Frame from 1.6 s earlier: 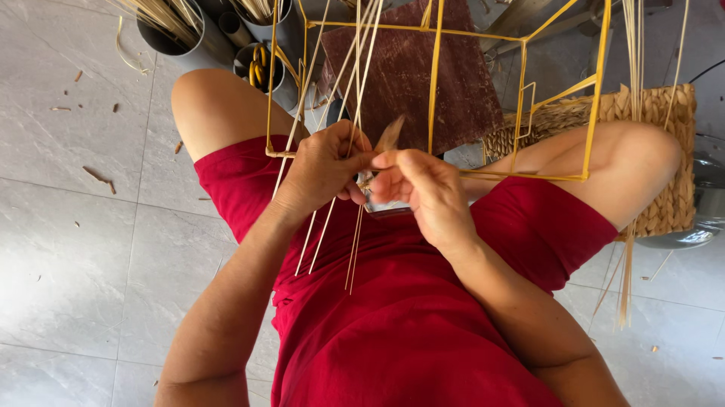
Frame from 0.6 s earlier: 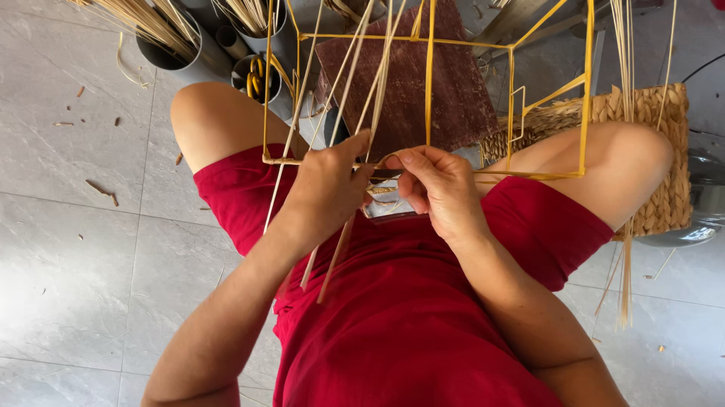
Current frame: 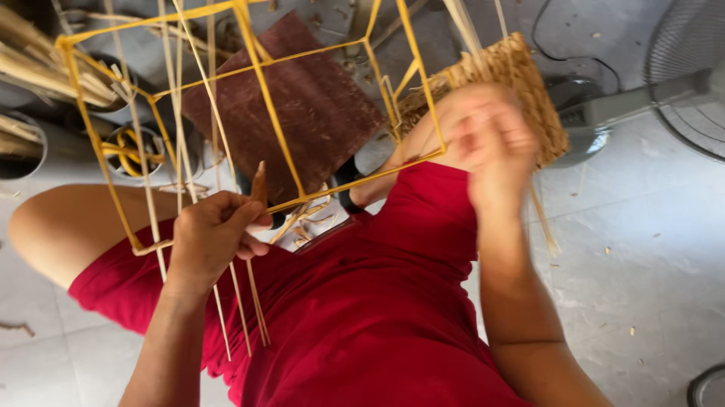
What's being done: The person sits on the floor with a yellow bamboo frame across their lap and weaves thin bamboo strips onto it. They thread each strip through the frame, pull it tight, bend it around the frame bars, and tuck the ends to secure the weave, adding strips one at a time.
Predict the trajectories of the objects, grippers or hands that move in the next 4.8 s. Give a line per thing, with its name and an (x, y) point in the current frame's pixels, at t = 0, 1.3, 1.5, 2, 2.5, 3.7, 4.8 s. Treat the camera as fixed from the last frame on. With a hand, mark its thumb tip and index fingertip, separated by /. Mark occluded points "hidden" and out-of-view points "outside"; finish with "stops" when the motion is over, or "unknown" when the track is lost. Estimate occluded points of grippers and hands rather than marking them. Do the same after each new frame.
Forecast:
yellow rectangular basket frame: (258, 102) (275, 105) (266, 103) (264, 113) (265, 117) (274, 106) (249, 83)
thin pale bamboo stick: (502, 23) (466, 104) (338, 85) (271, 129) (261, 152) (271, 147) (217, 133)
short brown dried fiber strip: (259, 184) (266, 179) (257, 178) (250, 173) (253, 177) (269, 205) (257, 179)
left hand: (255, 205)/(261, 210) (260, 194)/(265, 198) (252, 192)/(257, 196) (249, 189)/(251, 195) (250, 193)/(249, 195) (259, 198)/(275, 197) (254, 189)/(253, 196)
right hand: (475, 118)/(463, 112) (528, 62)/(530, 65) (379, 10)/(380, 15) (251, 103)/(252, 106) (275, 249)/(273, 256) (269, 210)/(253, 198) (280, 82)/(269, 101)

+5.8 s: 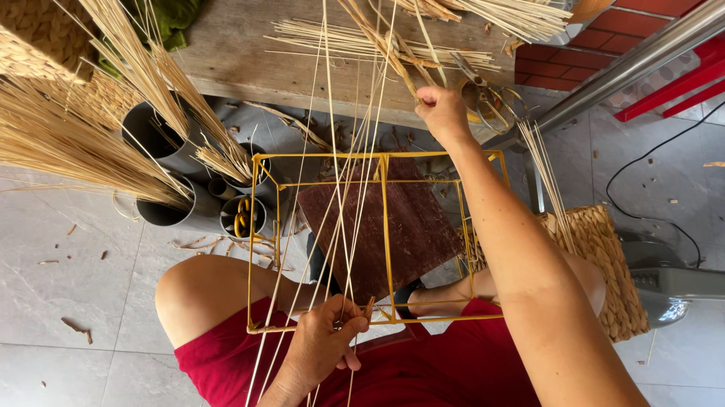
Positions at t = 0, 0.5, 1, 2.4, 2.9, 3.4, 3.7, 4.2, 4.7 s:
yellow rectangular basket frame: (385, 232) (387, 240) (389, 250) (405, 288) (399, 286) stops
thin pale bamboo stick: (341, 215) (344, 229) (351, 231) (376, 319) (380, 322) (381, 321) (374, 321) (362, 323) (387, 324)
long tan dried fiber strip: (372, 34) (399, 40) (457, 34) outside outside outside outside outside (519, 371)
short brown dried fiber strip: (368, 310) (369, 319) (371, 326) (390, 390) (387, 386) (387, 386) (386, 376) (384, 361) hidden
left hand: (364, 321)/(358, 324) (365, 330)/(359, 334) (366, 339)/(364, 336) (381, 377)/(378, 364) (371, 380)/(376, 361) (375, 369)/(376, 364) (375, 366)/(373, 367) (379, 363)/(370, 372) (381, 366)/(378, 368)
right hand: (416, 101)/(413, 89) (473, 90)/(474, 82) (536, 92)/(540, 80) (408, 406)/(416, 402) (432, 388)/(435, 382) (418, 390)/(429, 386) (385, 404)/(391, 402) (392, 369)/(397, 358) (407, 352)/(400, 347)

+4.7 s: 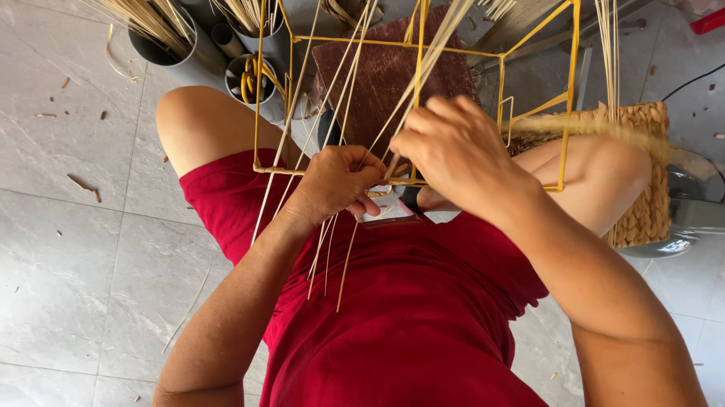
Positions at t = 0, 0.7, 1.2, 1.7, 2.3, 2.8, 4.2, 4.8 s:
thin pale bamboo stick: (395, 127) (379, 127) (381, 127) (382, 135) (364, 133) (384, 132) (379, 134) (374, 129)
long tan dried fiber strip: (542, 122) (441, 64) (417, 69) (408, 73) (391, 228) (437, 148) (392, 237) (423, 170)
left hand: (384, 168)/(380, 175) (380, 170)/(377, 181) (377, 168)/(371, 183) (377, 173)/(372, 185) (370, 162)/(374, 171) (372, 180)/(386, 162) (376, 168)/(370, 150) (386, 186)/(387, 185)
right hand: (413, 155)/(406, 148) (397, 164)/(393, 136) (404, 196)/(400, 187) (367, 192)/(376, 161) (402, 201)/(390, 221) (435, 95)/(412, 104) (400, 224)/(394, 226) (425, 114)/(401, 116)

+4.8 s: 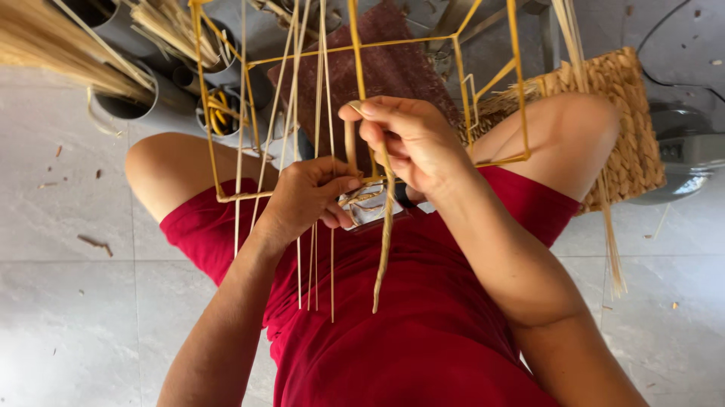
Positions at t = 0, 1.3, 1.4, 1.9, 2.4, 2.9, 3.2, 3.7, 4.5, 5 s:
long tan dried fiber strip: (384, 158) (348, 59) (348, 59) (348, 60) (351, 57) (337, 84) (322, 88) (319, 94) (329, 87) (334, 80)
thin pale bamboo stick: hidden (619, 72) (619, 71) (611, 75) (642, 77) (514, 84) (399, 88) (361, 94) (355, 142) (358, 137)
left hand: (354, 182)/(357, 180) (350, 179)/(352, 188) (351, 179)/(352, 188) (351, 179)/(353, 189) (354, 178)/(355, 190) (357, 171)/(357, 178) (354, 161)/(353, 171) (352, 161)/(350, 172) (355, 166)/(347, 163) (353, 168)/(353, 157)
right hand: (368, 104)/(347, 112) (627, 154)/(633, 151) (631, 152)/(637, 148) (624, 146)/(627, 141) (651, 142)/(654, 135) (681, 9)/(661, 27) (437, 9)/(430, 24) (384, 131)/(380, 129) (379, 220)/(369, 238) (360, 203)/(355, 180)

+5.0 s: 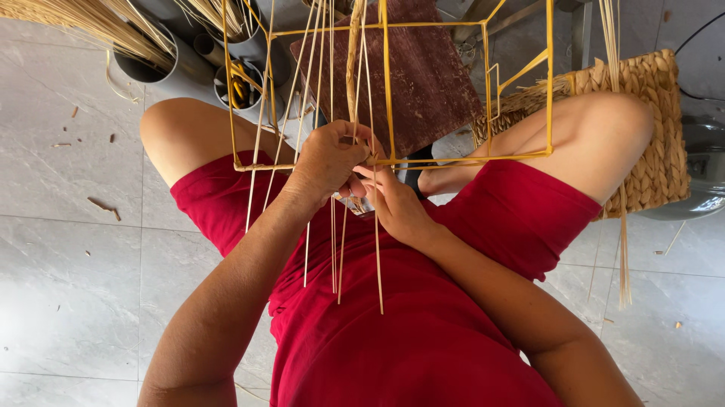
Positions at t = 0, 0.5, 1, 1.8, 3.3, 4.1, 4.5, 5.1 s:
thin pale bamboo stick: (356, 113) (355, 111) (363, 111) (362, 107) (354, 104) (354, 108) (348, 100) (359, 107)
long tan dried fiber strip: (352, 57) (343, 59) (401, 206) (390, 55) (408, 175) (372, 182) (450, 213) (497, 81)
thin pale bamboo stick: (372, 119) (384, 128) (366, 123) (371, 112) (396, 111) (382, 110) stops
left hand: (364, 150)/(365, 138) (366, 150)/(372, 151) (373, 146)/(376, 158) (378, 152)/(376, 154) (385, 169)/(376, 138) (388, 157)/(376, 174) (377, 144)/(368, 136) (400, 154)/(390, 156)
right hand: (367, 187)/(364, 163) (359, 173)/(351, 177) (415, 178)/(411, 197) (419, 161)/(401, 162) (398, 121)/(379, 123) (385, 193)/(375, 190) (433, 173)/(417, 181) (425, 182)/(430, 150)

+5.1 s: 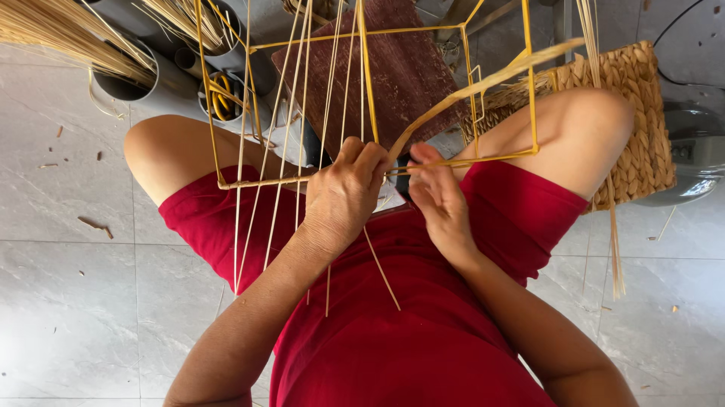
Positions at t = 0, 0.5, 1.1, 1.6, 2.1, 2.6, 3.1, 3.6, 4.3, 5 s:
thin pale bamboo stick: (343, 119) (333, 117) (328, 110) (326, 119) (326, 116) (328, 116) (329, 125) stops
long tan dried fiber strip: (476, 87) (408, 186) (430, 65) (437, 67) (436, 62) (434, 61) (426, 67) (411, 73) (413, 74) (402, 72)
thin pale bamboo stick: hidden hidden hidden hidden (626, 68) (661, 86) (553, 90) (409, 97) (392, 106) (391, 121)
left hand: (386, 162)/(376, 165) (388, 171)/(385, 163) (392, 156)/(388, 166) (395, 169)/(395, 172) (394, 167)/(394, 170) (396, 165)/(396, 169) (398, 161)/(394, 161) (391, 158)/(386, 152) (391, 158)/(379, 122) (388, 156)/(384, 144)
right hand: (413, 187)/(416, 155) (414, 192)/(406, 201) (607, 105)/(591, 95) (611, 146)/(619, 146) (633, 150)/(638, 148) (651, 137)/(650, 138) unknown

